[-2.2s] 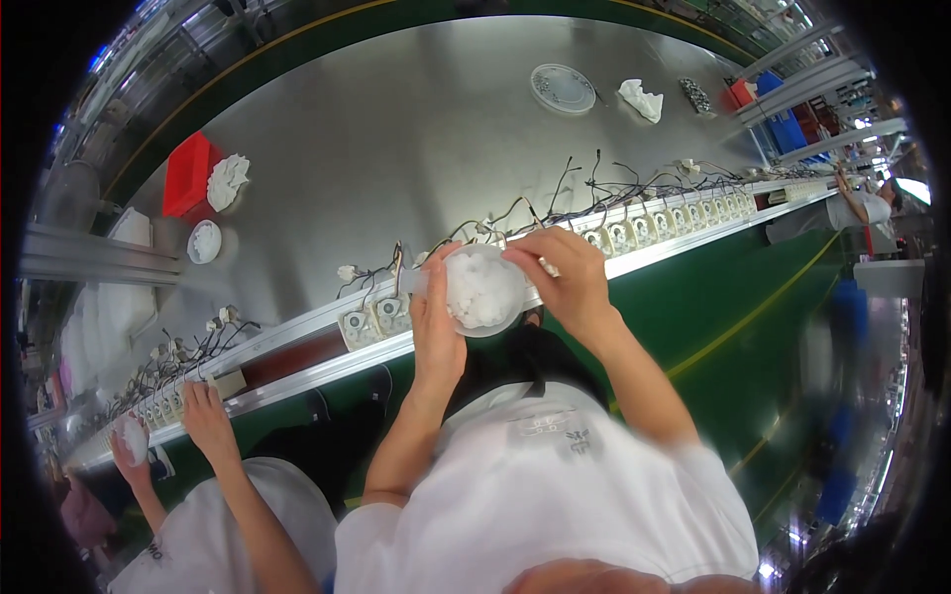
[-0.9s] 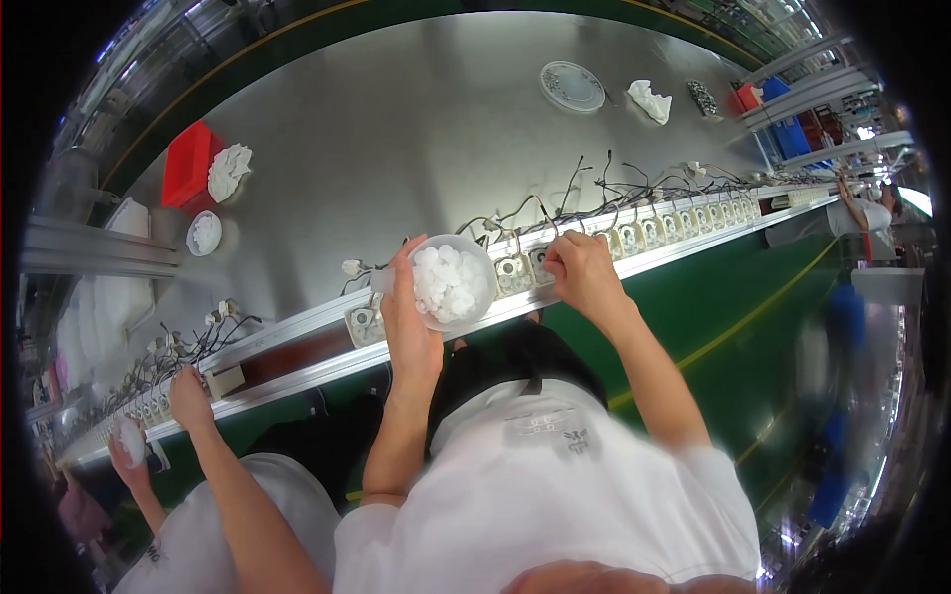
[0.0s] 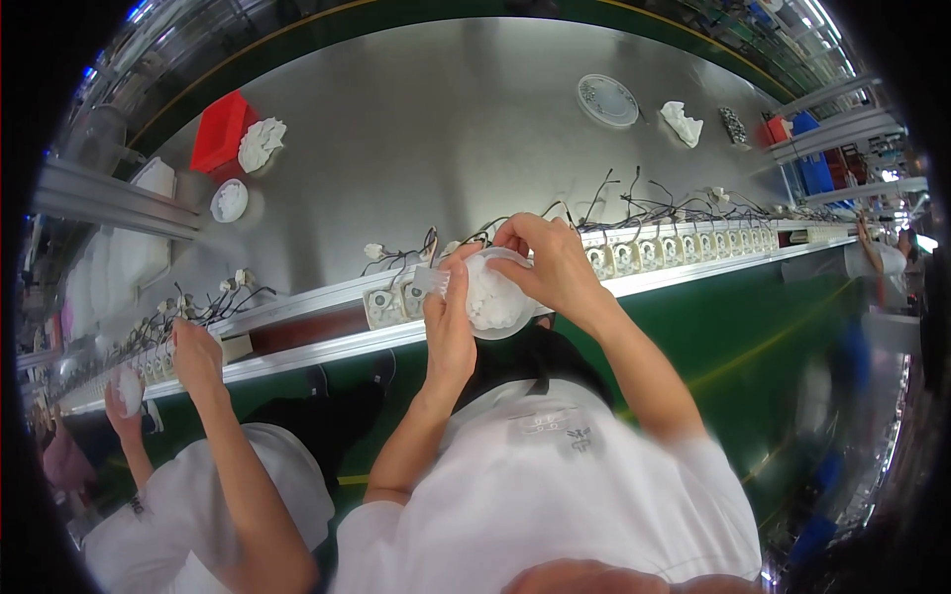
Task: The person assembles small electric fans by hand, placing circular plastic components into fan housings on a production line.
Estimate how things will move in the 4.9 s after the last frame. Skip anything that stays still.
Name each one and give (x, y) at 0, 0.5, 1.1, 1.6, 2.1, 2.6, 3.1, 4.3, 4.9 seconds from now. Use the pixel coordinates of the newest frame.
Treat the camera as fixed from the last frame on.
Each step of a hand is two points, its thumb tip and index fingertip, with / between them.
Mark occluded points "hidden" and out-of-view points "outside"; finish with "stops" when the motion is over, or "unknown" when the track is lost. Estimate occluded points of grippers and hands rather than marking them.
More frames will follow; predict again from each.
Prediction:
clear plastic cup of white round parts: (495, 293) (446, 285) (429, 284) (415, 284) (433, 312) (449, 346) (456, 358) (418, 345) (413, 356)
left hand: (453, 263)/(478, 249) (397, 261)/(423, 242) unknown
right hand: (502, 264)/(506, 242) (536, 265)/(531, 255) (542, 280)/(544, 273) (542, 289)/(536, 281) (540, 270)/(542, 271) (444, 317)/(435, 294) (442, 334)/(425, 333) (396, 323)/(383, 298) (397, 326)/(387, 315)

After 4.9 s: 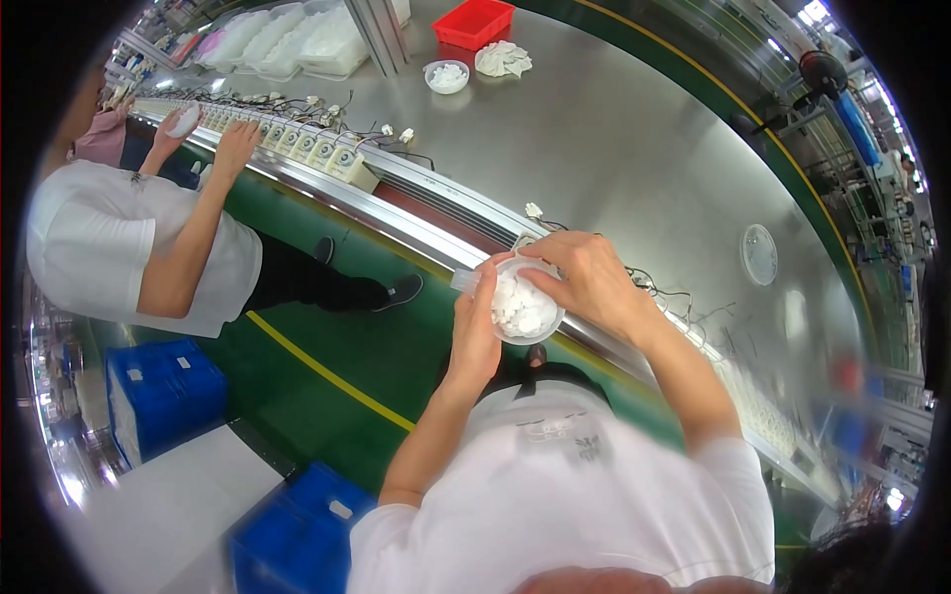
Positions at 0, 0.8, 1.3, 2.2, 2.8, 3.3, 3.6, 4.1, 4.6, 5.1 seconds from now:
clear plastic cup of white round parts: (522, 301) (474, 295) (488, 292) (493, 296) (508, 302) (494, 284) (463, 276) (452, 277) (450, 273) (449, 269)
left hand: (487, 266)/(515, 256) (429, 271)/(456, 254) (448, 271)/(468, 258) (452, 274)/(475, 261) (475, 270)/(497, 258) (453, 258)/(477, 244) (420, 251)/(446, 236) (409, 255)/(433, 242) unknown
right hand: (535, 270)/(534, 256) (573, 273)/(573, 263) (576, 282)/(571, 274) (572, 269)/(574, 268) (505, 272)/(511, 252) (546, 235)/(544, 227) (553, 246)/(550, 237) (550, 263)/(543, 254) (555, 266)/(546, 256) (544, 254)/(547, 251)

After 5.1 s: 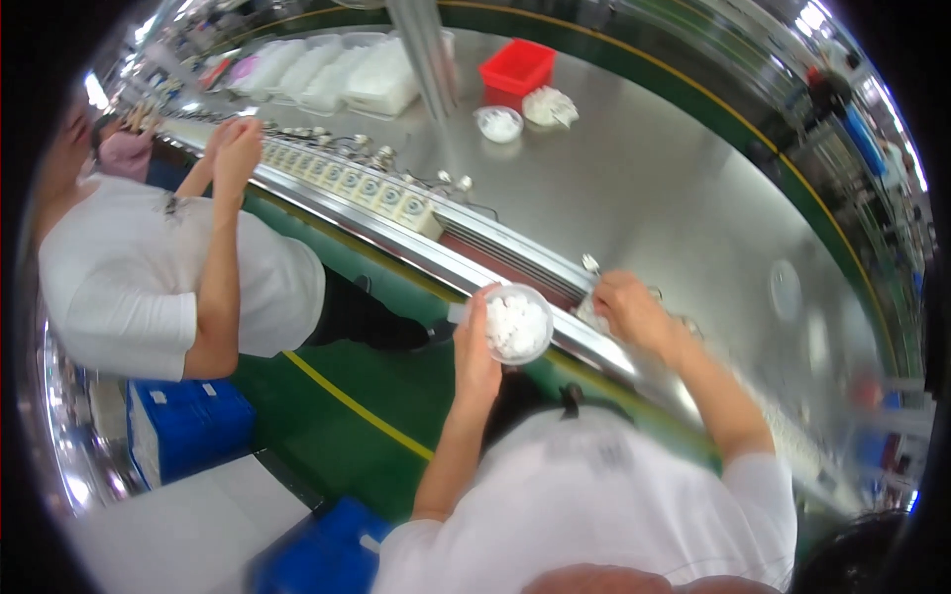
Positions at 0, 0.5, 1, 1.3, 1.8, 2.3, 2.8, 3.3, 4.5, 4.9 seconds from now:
clear plastic cup of white round parts: (516, 324) (549, 332) (574, 333) (577, 335) (566, 330) (520, 322) (481, 288) (369, 217) (403, 227) (404, 228)
left hand: (478, 299)/(499, 287) (519, 301)/(542, 291) (550, 296)/(574, 291) (551, 298)/(575, 292) (538, 296)/(560, 287) (484, 295)/(507, 281) (437, 253)/(465, 245) (337, 185)/(372, 181) (377, 191)/(410, 189) (378, 192)/(412, 189)
right hand: (601, 307)/(604, 305) (575, 313)/(581, 295) (596, 308)/(596, 293) (591, 314)/(596, 299) (619, 309)/(618, 296) (651, 322)/(652, 313) (625, 331)/(630, 325) (543, 282)/(547, 285) (534, 290)/(538, 291) (528, 295)/(529, 282)

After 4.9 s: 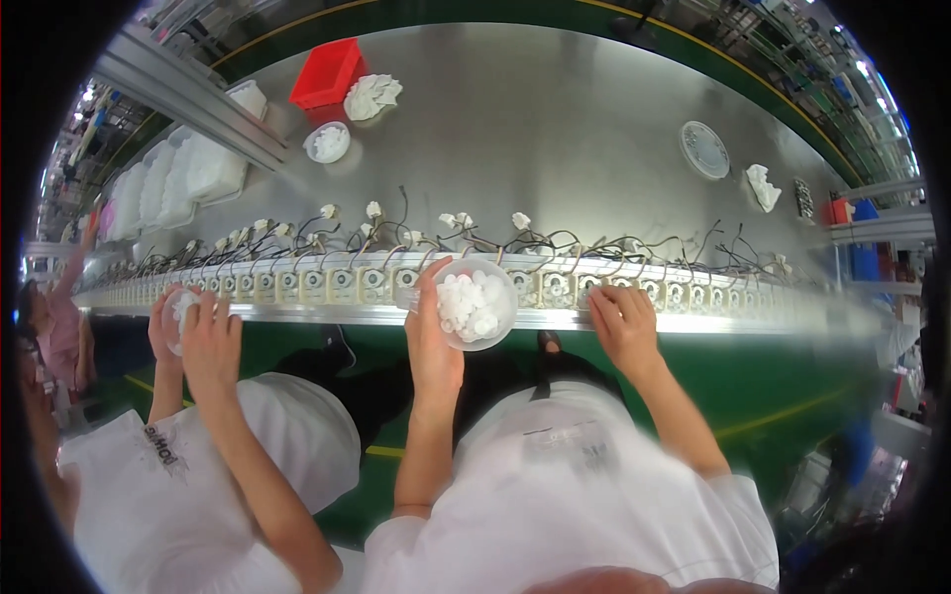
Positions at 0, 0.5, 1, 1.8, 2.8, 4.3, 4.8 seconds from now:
clear plastic cup of white round parts: (473, 304) (493, 305) (527, 316) (574, 286) (516, 271) (474, 152) (452, 144)
left hand: (423, 280)/(450, 259) (446, 280)/(470, 261) (491, 285)/(513, 272) (539, 244)/(564, 235) (473, 235)/(500, 220) (444, 123)/(451, 133) (429, 117)/(431, 134)
right hand: (596, 303)/(599, 293) (597, 290)/(602, 292) (584, 285)/(589, 269) (647, 269)/(645, 259) (621, 316)/(622, 304) (712, 321)/(715, 316) (728, 346)/(729, 343)

